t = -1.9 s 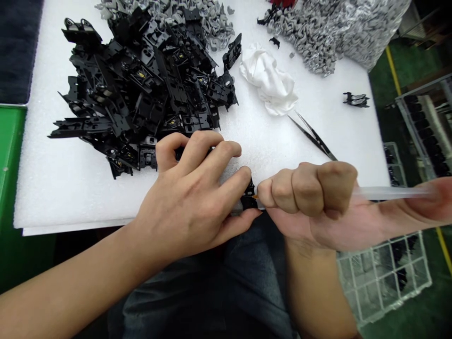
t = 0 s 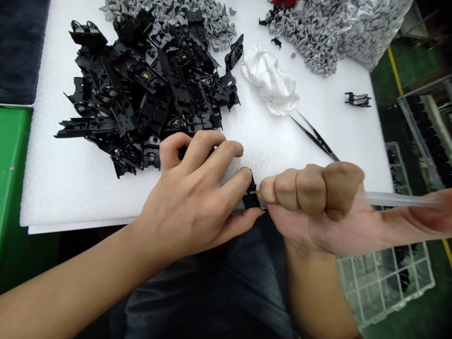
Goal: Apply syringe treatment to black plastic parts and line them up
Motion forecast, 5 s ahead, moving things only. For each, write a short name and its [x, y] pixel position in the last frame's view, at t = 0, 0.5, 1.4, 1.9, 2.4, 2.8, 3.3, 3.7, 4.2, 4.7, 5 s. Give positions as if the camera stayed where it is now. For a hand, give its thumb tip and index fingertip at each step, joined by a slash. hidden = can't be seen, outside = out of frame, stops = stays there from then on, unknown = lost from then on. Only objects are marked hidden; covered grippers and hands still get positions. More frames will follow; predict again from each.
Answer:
clear syringe with orange tip: [360, 198] [418, 98] [280, 92] stops
tiny grey plastic insert: hidden hidden hidden [301, 51] [288, 170] [287, 172] [254, 191] [251, 193] stops
left hand: [257, 210]/[245, 181] [256, 208]/[243, 177] [250, 211]/[235, 184] [250, 210]/[234, 187] [253, 206]/[241, 178] [254, 205]/[241, 180] [257, 209]/[241, 181] [256, 208]/[239, 184] [254, 206]/[242, 178] [257, 204]/[246, 175] [257, 203]/[246, 174]

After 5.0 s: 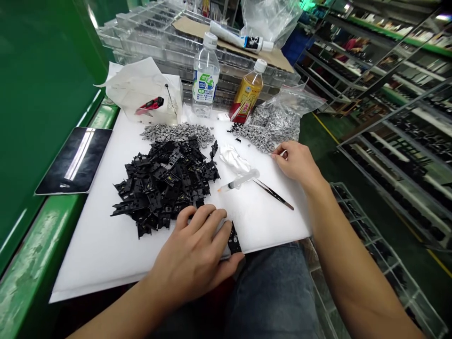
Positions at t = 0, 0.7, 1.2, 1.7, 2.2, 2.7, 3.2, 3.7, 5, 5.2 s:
black plastic part: [234, 241] [234, 242] [233, 245] [233, 247] [229, 246] [234, 241] [239, 237] [237, 237] [254, 232] [305, 188]
tiny grey plastic insert: [235, 239] [236, 240] [236, 242] [237, 242] [237, 241] [237, 240] [237, 238] [236, 238] [248, 234] hidden
tiny grey plastic insert: hidden [275, 151] [251, 214] [246, 233] [233, 239] [235, 236] [236, 232] [234, 232] [248, 227] hidden
left hand: [241, 248]/[232, 227] [241, 251]/[231, 228] [241, 252]/[231, 229] [241, 254]/[230, 231] [241, 255]/[230, 232] [231, 255]/[244, 228] [231, 248]/[231, 243] [231, 248]/[234, 242] [230, 247]/[235, 239] [228, 240]/[235, 236]
right hand: [275, 157]/[274, 158] [279, 155]/[276, 157] [255, 217]/[252, 218] [251, 231]/[251, 236] [242, 243]/[234, 248] [254, 236]/[248, 220] [251, 243]/[240, 232] [251, 242]/[237, 233] [266, 232]/[260, 223] [304, 196]/[302, 189]

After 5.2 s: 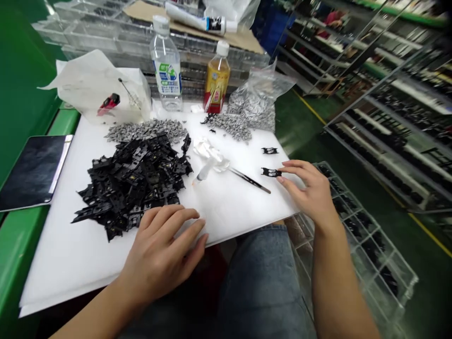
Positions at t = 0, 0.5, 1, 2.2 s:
black plastic part: [271, 172] [273, 152] [268, 142] [260, 148]
left hand: [201, 233]/[206, 228] [199, 232]/[206, 232] [199, 233]/[205, 233] [199, 244]/[195, 239]
right hand: [278, 180]/[276, 174] [278, 156]/[273, 152] [274, 145]/[270, 143] [213, 237]/[217, 225]

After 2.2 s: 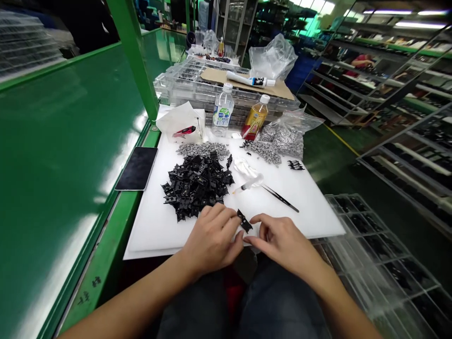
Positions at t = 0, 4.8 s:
left hand: [243, 233]/[238, 230] [252, 234]/[244, 218]

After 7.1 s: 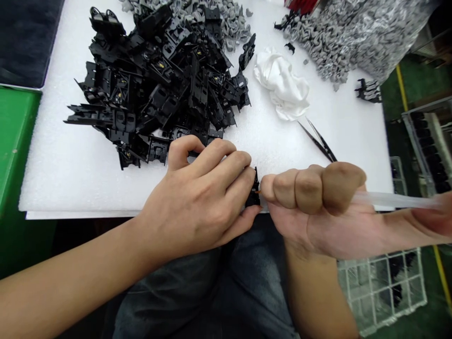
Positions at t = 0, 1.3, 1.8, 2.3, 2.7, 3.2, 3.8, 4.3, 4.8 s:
clear syringe with orange tip: [357, 198] hidden hidden [357, 208] [374, 205] [293, 109] stops
black plastic part: [254, 190] [254, 190] [253, 190] [253, 189] [252, 187] [247, 192] [246, 194] [247, 194] [252, 192]
tiny grey plastic insert: hidden hidden hidden hidden hidden hidden hidden [304, 135] [277, 177]
left hand: [257, 206]/[248, 182] [258, 206]/[247, 177] [259, 207]/[246, 178] [258, 205]/[243, 179] [257, 205]/[249, 176] [251, 205]/[245, 177] [250, 208]/[239, 183] [250, 206]/[241, 184] [253, 203]/[249, 177]

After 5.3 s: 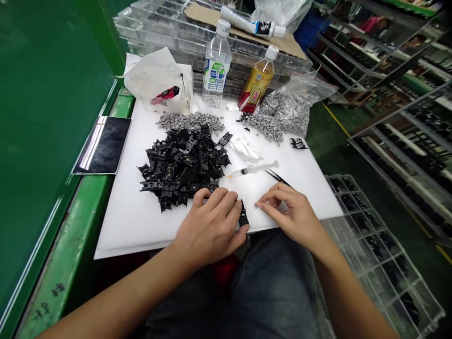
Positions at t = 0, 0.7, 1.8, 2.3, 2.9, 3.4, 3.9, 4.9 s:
tiny grey plastic insert: [256, 204] [246, 212] [245, 214] [243, 212] [243, 213] stops
tiny grey plastic insert: hidden hidden hidden hidden hidden [258, 127] [256, 210] [253, 216]
right hand: [259, 204]/[258, 205] [252, 214]/[249, 215] [268, 205]/[265, 203] [275, 136]/[269, 135] [264, 130]/[259, 130] [266, 128]/[260, 132] [258, 212]/[259, 214] [258, 214]/[257, 218]

